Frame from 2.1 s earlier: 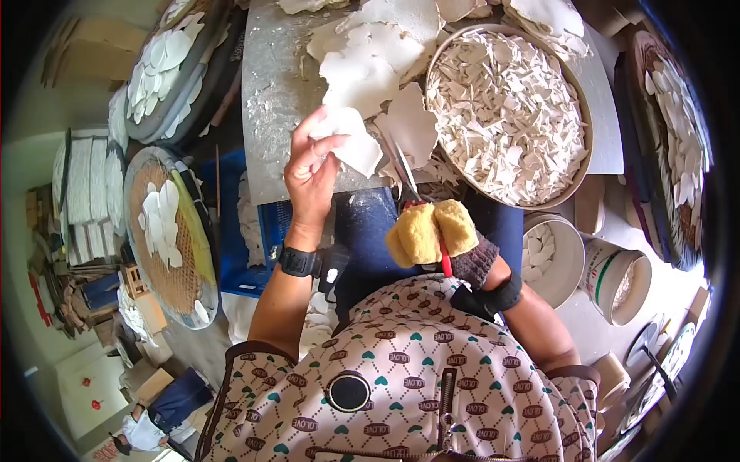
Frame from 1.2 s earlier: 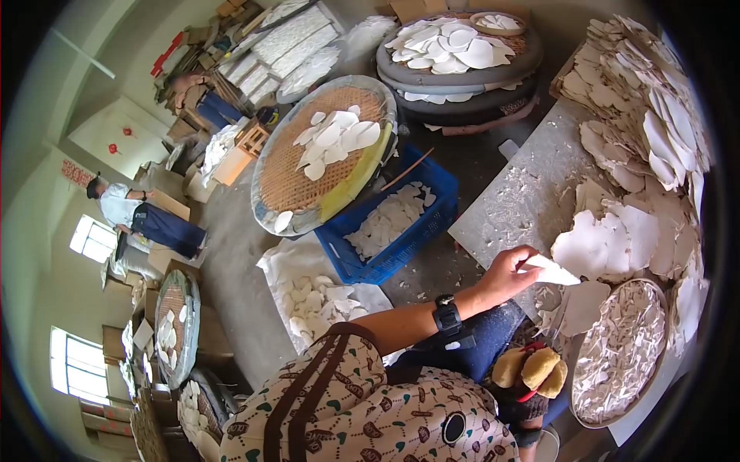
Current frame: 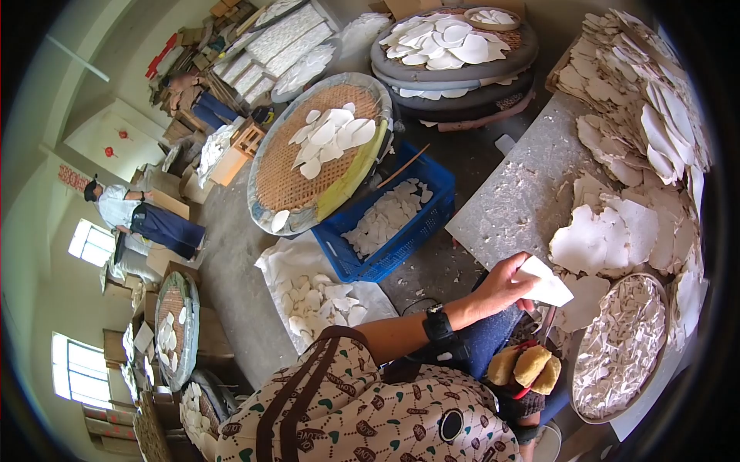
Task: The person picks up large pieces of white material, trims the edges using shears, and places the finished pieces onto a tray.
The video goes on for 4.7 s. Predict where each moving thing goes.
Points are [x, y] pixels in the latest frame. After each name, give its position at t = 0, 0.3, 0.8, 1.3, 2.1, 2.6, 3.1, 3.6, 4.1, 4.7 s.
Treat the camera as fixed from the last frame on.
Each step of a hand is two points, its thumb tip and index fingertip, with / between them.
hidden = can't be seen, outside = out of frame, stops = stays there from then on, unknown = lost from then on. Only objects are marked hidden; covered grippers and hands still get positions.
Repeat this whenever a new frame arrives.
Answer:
small angular white slice: [546, 283] [543, 281] [540, 281] [540, 281] [542, 285] [543, 287] [544, 271] [543, 305] [542, 281] [541, 281]
left hand: [539, 280]/[539, 275] [536, 279]/[536, 273] [533, 279]/[533, 273] [533, 280]/[533, 274] [535, 283]/[534, 277] [536, 285]/[537, 279] [537, 274]/[538, 264] [538, 303]/[541, 291] [541, 281]/[545, 255] [540, 282]/[546, 258]
right hand: [536, 370]/[526, 363] [535, 366]/[526, 360] [529, 355]/[518, 348] [530, 354]/[518, 348] [524, 358]/[514, 350] [530, 357]/[516, 351] [530, 365]/[514, 361] [536, 363]/[534, 349] [525, 362]/[522, 348] [536, 363]/[522, 353]

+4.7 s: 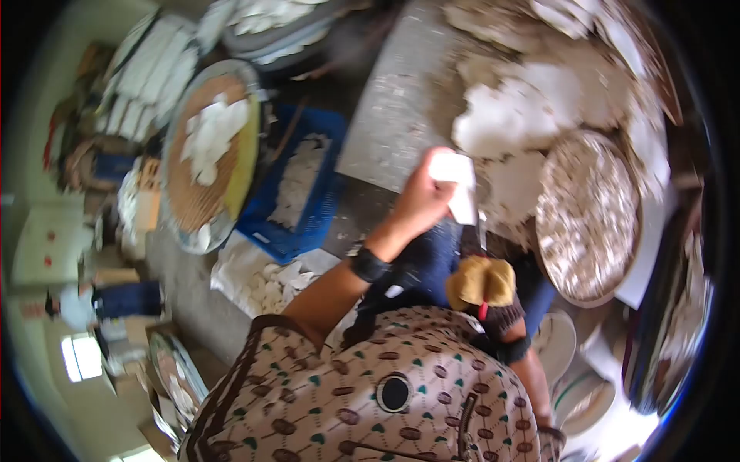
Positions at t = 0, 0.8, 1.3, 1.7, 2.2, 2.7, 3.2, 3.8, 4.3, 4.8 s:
shears with yellow padded handles: [482, 258] [501, 300] [501, 282] [495, 288] [491, 284] [475, 284] [481, 283] [491, 269] [484, 270] [504, 270]
medium ragged white slice: [509, 187] [509, 187] [509, 187] [522, 183] [453, 149] [273, 275] hidden hidden hidden hidden
large lobed white slice: [503, 115] [503, 115] [503, 115] [503, 115] [503, 115] [503, 115] [503, 115] [499, 93] [473, 142] [488, 143]
right hand: [494, 270]/[473, 265] [494, 310]/[495, 296] [494, 304]/[491, 293] [484, 308]/[484, 296] [478, 306]/[479, 289] [465, 310]/[466, 288] [471, 312]/[470, 292] [483, 279]/[471, 274] [482, 276]/[482, 277] [496, 283]/[493, 271]

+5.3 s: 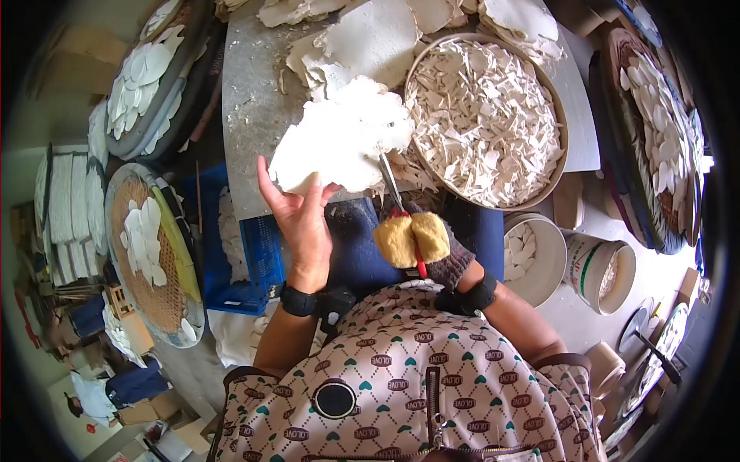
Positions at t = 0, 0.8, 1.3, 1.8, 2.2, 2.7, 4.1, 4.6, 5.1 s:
shears with yellow padded handles: [400, 211] [404, 201] [400, 193] [396, 193] [397, 185] [396, 183] [420, 198] [452, 210] [449, 209]
large lobed white slice: [341, 139] [354, 142] [357, 144] [348, 146] [347, 154] [345, 153] [350, 167] [383, 144] [363, 134]
left hand: [317, 178]/[266, 157] [339, 177]/[291, 155] [339, 178]/[298, 152] [331, 180]/[288, 156] [335, 180]/[296, 148] [331, 179]/[294, 145] [329, 188]/[308, 149] [362, 161]/[349, 125] [335, 157]/[341, 138]
right hand: [417, 223]/[401, 218] [392, 247]/[386, 223] [388, 241]/[383, 216] [389, 235]/[381, 216] [387, 220]/[384, 211] [388, 218]/[381, 207] [414, 229]/[404, 217] [445, 245]/[435, 232] [442, 247]/[433, 232]

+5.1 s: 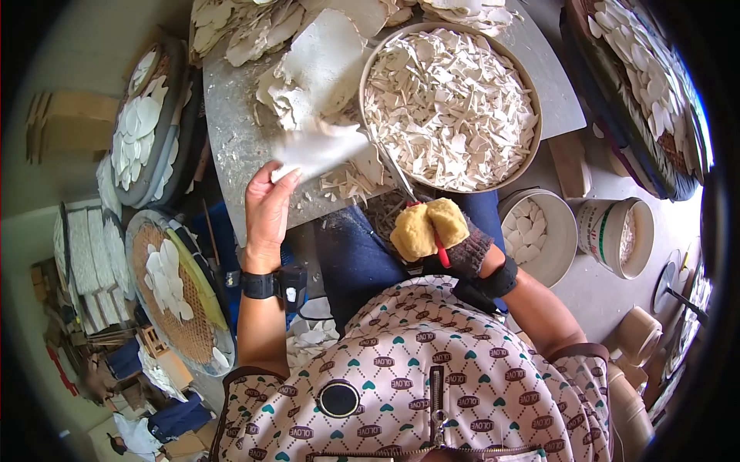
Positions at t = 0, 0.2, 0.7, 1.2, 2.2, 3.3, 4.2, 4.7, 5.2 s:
shears with yellow padded handles: [414, 202] [409, 205] [418, 203] [405, 198] [396, 200] [388, 195] [387, 190] [387, 190] [386, 196]
large lobed white slice: [318, 150] [320, 152] [342, 157] [335, 178] [326, 176] [323, 168] stops
left hand: [297, 176]/[298, 159] [291, 172]/[300, 162] [304, 167]/[304, 154] [320, 196]/[308, 171] [331, 195]/[294, 162] [314, 187]/[284, 165] [311, 192]/[285, 177] [314, 196]/[278, 180] [313, 188]/[282, 167]
right hand: [414, 240]/[403, 227] [422, 230]/[405, 220] [427, 229]/[411, 221] [400, 232]/[391, 218] [393, 229]/[384, 221] [383, 227]/[374, 214] [381, 227]/[370, 213] [382, 228]/[371, 215] [383, 238]/[373, 219]

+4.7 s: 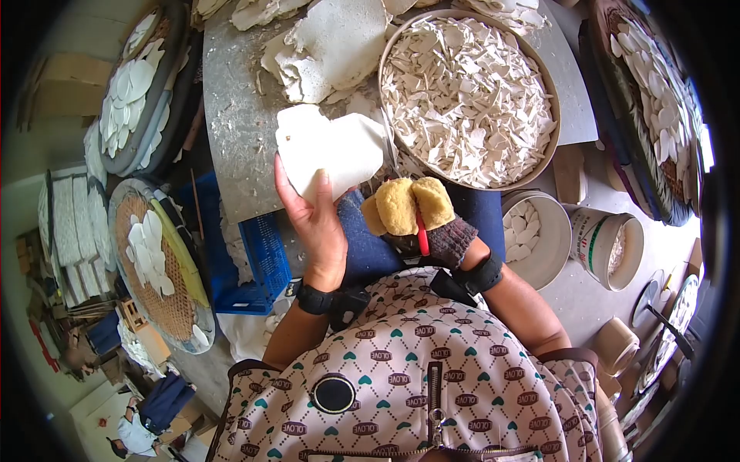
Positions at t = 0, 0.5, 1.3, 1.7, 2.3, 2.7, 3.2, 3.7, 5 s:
shears with yellow padded handles: [400, 178] [400, 184] [397, 200] [402, 203] [395, 200] [396, 202] [391, 200] [389, 206] [377, 197]
large lobed white slice: [328, 150] [329, 150] [324, 148] [311, 144] [310, 149] [315, 146] [296, 147] [304, 152] [310, 172]
left hand: [324, 177]/[283, 156] [323, 168]/[288, 141] [308, 159]/[298, 129] [286, 159]/[286, 137] [295, 167]/[299, 166] [293, 155]/[288, 141] [291, 165]/[283, 141] [302, 170]/[282, 146] [298, 183]/[274, 156]
right hand: [391, 217]/[380, 202] [393, 229]/[383, 208] [403, 227]/[388, 220] [408, 231]/[399, 222] [406, 233]/[389, 218] [409, 223]/[391, 212] [396, 226]/[385, 215] [396, 229]/[387, 218] [380, 225]/[368, 219]

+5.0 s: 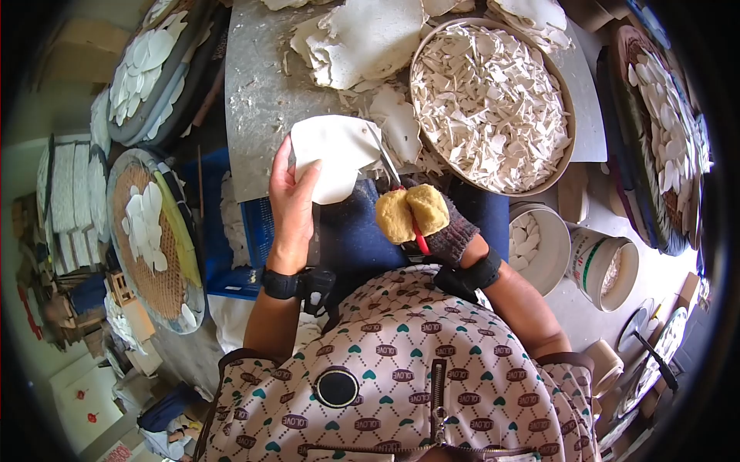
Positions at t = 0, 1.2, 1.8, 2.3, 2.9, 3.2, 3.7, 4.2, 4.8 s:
shears with yellow padded handles: [399, 187] [391, 195] [421, 197] [404, 245] [411, 241] [419, 229] [428, 186] [417, 184] [418, 188]
large lobed white slice: [334, 155] [314, 147] [326, 169] hidden hidden hidden hidden hidden hidden
small ragged white slice: [397, 121] [397, 121] [397, 121] [397, 121] [322, 109] [332, 114] [374, 150] [357, 136] [362, 117]
left hand: [322, 164]/[298, 134] [299, 157]/[310, 158] [294, 171]/[300, 159] [391, 146]/[377, 114] [294, 124]/[302, 116] [305, 137]/[308, 122] [344, 155]/[345, 136] [372, 151]/[355, 132] [370, 140]/[351, 122]
right hand: [399, 215]/[387, 208] [407, 222]/[390, 206] [430, 218]/[418, 211] [406, 265]/[400, 249] [412, 261]/[404, 248] [415, 248]/[406, 240] [439, 200]/[423, 194] [402, 228]/[398, 207] [412, 222]/[402, 209]

